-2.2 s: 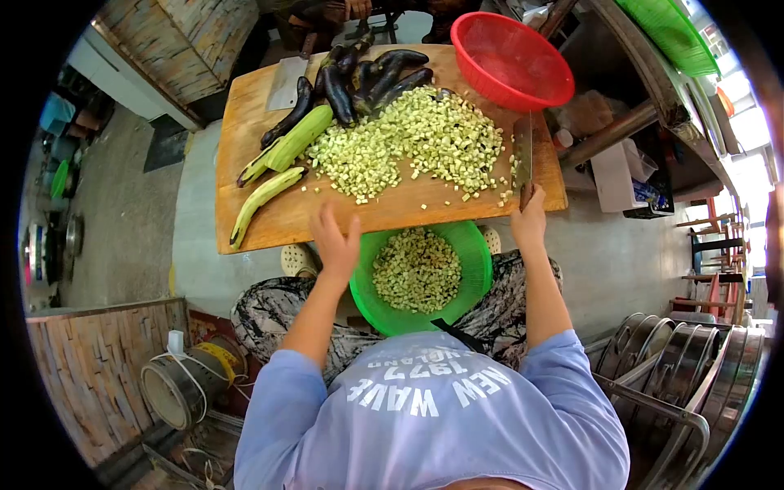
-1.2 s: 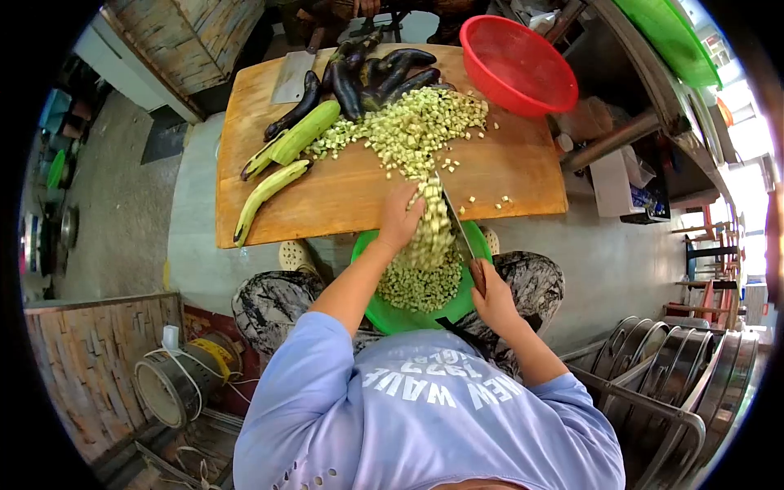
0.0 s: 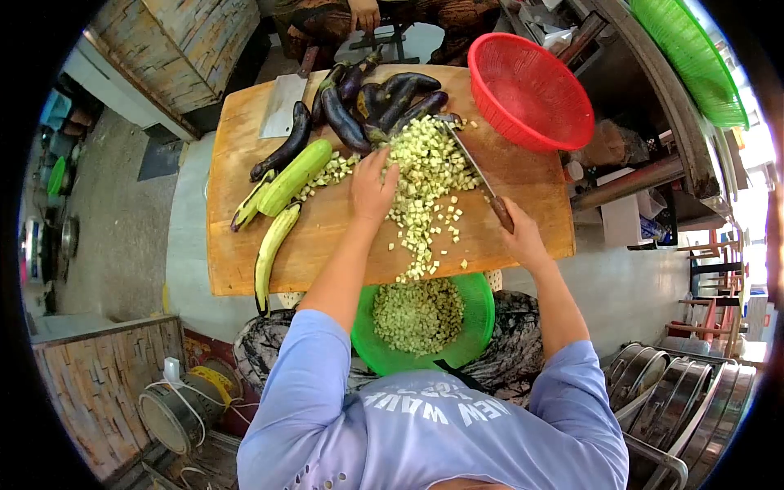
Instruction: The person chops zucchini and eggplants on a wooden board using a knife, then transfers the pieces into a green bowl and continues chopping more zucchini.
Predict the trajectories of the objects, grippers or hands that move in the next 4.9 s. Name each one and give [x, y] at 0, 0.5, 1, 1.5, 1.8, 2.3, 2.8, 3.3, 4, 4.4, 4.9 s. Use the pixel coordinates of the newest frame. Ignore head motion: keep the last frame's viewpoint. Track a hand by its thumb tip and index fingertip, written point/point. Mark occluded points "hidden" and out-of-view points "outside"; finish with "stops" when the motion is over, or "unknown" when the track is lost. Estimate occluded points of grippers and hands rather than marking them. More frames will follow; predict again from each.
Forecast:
cleaver with wooden handle: [475, 169] [452, 242] [470, 325] [478, 369] [494, 367] [392, 289] [369, 241] [406, 275] [335, 244] [346, 253] [344, 223]
heap of diced eggplant: [424, 178] [424, 250] [429, 332] [409, 319] stops
long curved peeled eggplant: [271, 249] [271, 249] [271, 249] [271, 249] [271, 249] [323, 237] [345, 245] [336, 248] [330, 242] [333, 251] [335, 251]
left hand: [396, 166]/[388, 149] [408, 215]/[406, 198] [437, 329]/[435, 316] [472, 354]/[469, 347] [402, 312]/[408, 299] [309, 271]/[294, 254] [331, 257]/[331, 234] [344, 262]/[339, 249] [343, 260]/[337, 248] [343, 259]/[334, 250] [341, 254]/[337, 240]
right hand: [504, 228]/[502, 197] [481, 304]/[482, 271] [496, 385]/[499, 358] [499, 418]/[499, 403] [524, 419]/[526, 407] [431, 347]/[432, 324] [397, 287]/[405, 281] [403, 286]/[410, 274] [377, 269]/[384, 260] [394, 281]/[402, 273] [384, 262]/[393, 258]

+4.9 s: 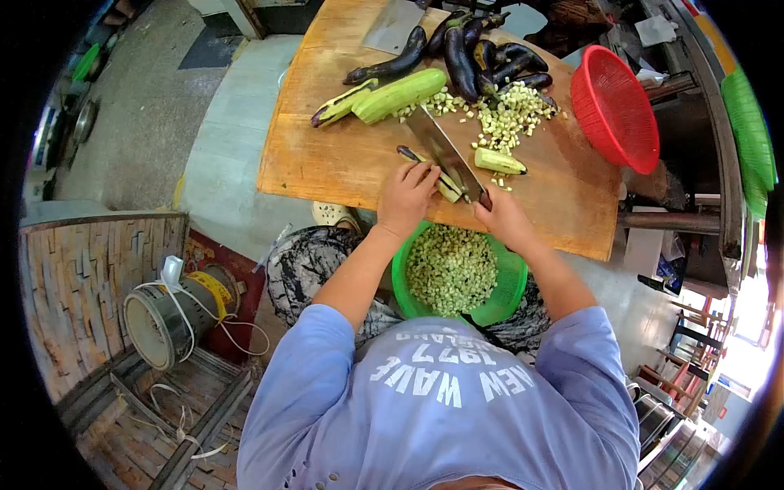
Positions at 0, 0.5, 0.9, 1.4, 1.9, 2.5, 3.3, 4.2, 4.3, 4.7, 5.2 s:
cleaver with wooden handle: [446, 156] [442, 171] [442, 177] [464, 148] [450, 148] [400, 171] [452, 176] [442, 181] [436, 179] [438, 174] [437, 165]
long curved peeled eggplant: [437, 179] [439, 179] [442, 182] [445, 164] [446, 166] [458, 150] stops
short peeled eggplant piece: [500, 162] [500, 162] [500, 162] [500, 162] [500, 162] [511, 166] [426, 175] [431, 180] stops
left hand: [432, 185]/[435, 169] [428, 186]/[428, 172] [431, 185]/[426, 174] [440, 179]/[436, 160] [445, 174]/[436, 149] [499, 164]/[501, 150] [418, 185]/[419, 170] [420, 184]/[416, 171] [418, 185]/[415, 171] [417, 185]/[411, 171] [420, 185]/[417, 170]
right hand: [475, 205]/[482, 205] [481, 214]/[487, 211] [481, 218]/[489, 215] [491, 202]/[499, 199] [476, 198]/[485, 193] [459, 228]/[464, 217] [487, 222]/[492, 219] [485, 228]/[491, 224] [476, 223]/[482, 219] [476, 223]/[483, 220] [464, 213]/[472, 210]

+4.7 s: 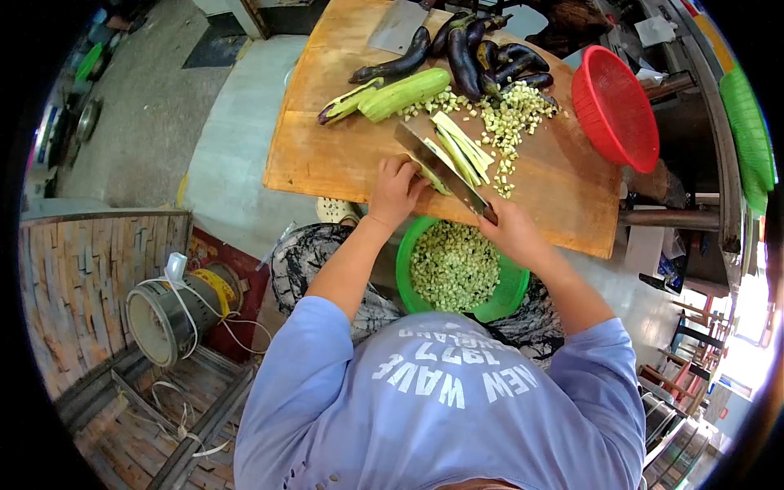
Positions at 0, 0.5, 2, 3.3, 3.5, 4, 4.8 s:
cleaver with wooden handle: [443, 170] [441, 162] [426, 217] [427, 185] [458, 160] [459, 156] [443, 166]
short peeled eggplant piece: [432, 176] [433, 179] [419, 199] [419, 199] [419, 199] [440, 169] [419, 175]
left hand: [422, 181]/[416, 167] [425, 181]/[422, 166] [443, 160]/[454, 154] [435, 140]/[466, 136] [420, 153]/[448, 146] [413, 152]/[432, 139] [409, 199]/[426, 175]
right hand: [480, 217]/[487, 215] [468, 208]/[476, 206] [457, 239]/[459, 231] [452, 231]/[452, 213] [469, 213]/[462, 192] [479, 204]/[486, 205] [475, 209]/[483, 208]

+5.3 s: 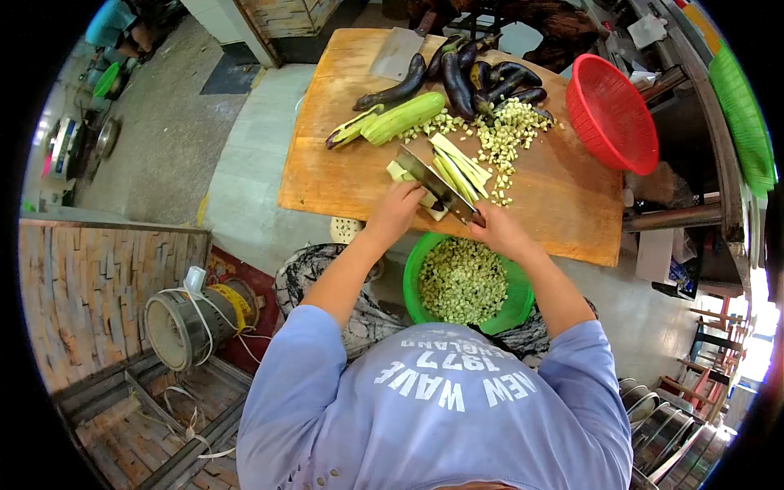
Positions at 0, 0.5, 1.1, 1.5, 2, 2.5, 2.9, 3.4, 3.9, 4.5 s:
cleaver with wooden handle: [437, 186] [435, 179] [422, 182] [422, 186] [425, 187] [429, 178] [411, 204] [461, 167] [445, 176] [429, 190]
long curved peeled eggplant: [459, 167] [459, 167] [459, 167] [459, 167] [459, 167] [459, 167] [459, 167] [479, 163] [463, 162] [463, 162]
peeled eggplant with dark stripe: [352, 129] [352, 129] [352, 129] [352, 129] [352, 129] [352, 129] [358, 124] [346, 148] [430, 204] [435, 204]
left hand: [415, 204]/[425, 188] [415, 203]/[420, 191] [415, 203]/[420, 192] [415, 202]/[417, 192] [413, 202]/[413, 193] [417, 201]/[417, 189] [353, 138]/[346, 123] [348, 161]/[348, 156] [421, 209]/[418, 193] [423, 204]/[418, 189]
right hand: [473, 225]/[479, 223] [467, 226]/[475, 224] [453, 222]/[456, 216] [460, 227]/[465, 219] [461, 227]/[468, 225] [456, 225]/[463, 223] [452, 242]/[456, 237] [481, 211]/[488, 212] [476, 221]/[484, 217] [465, 227]/[470, 223]

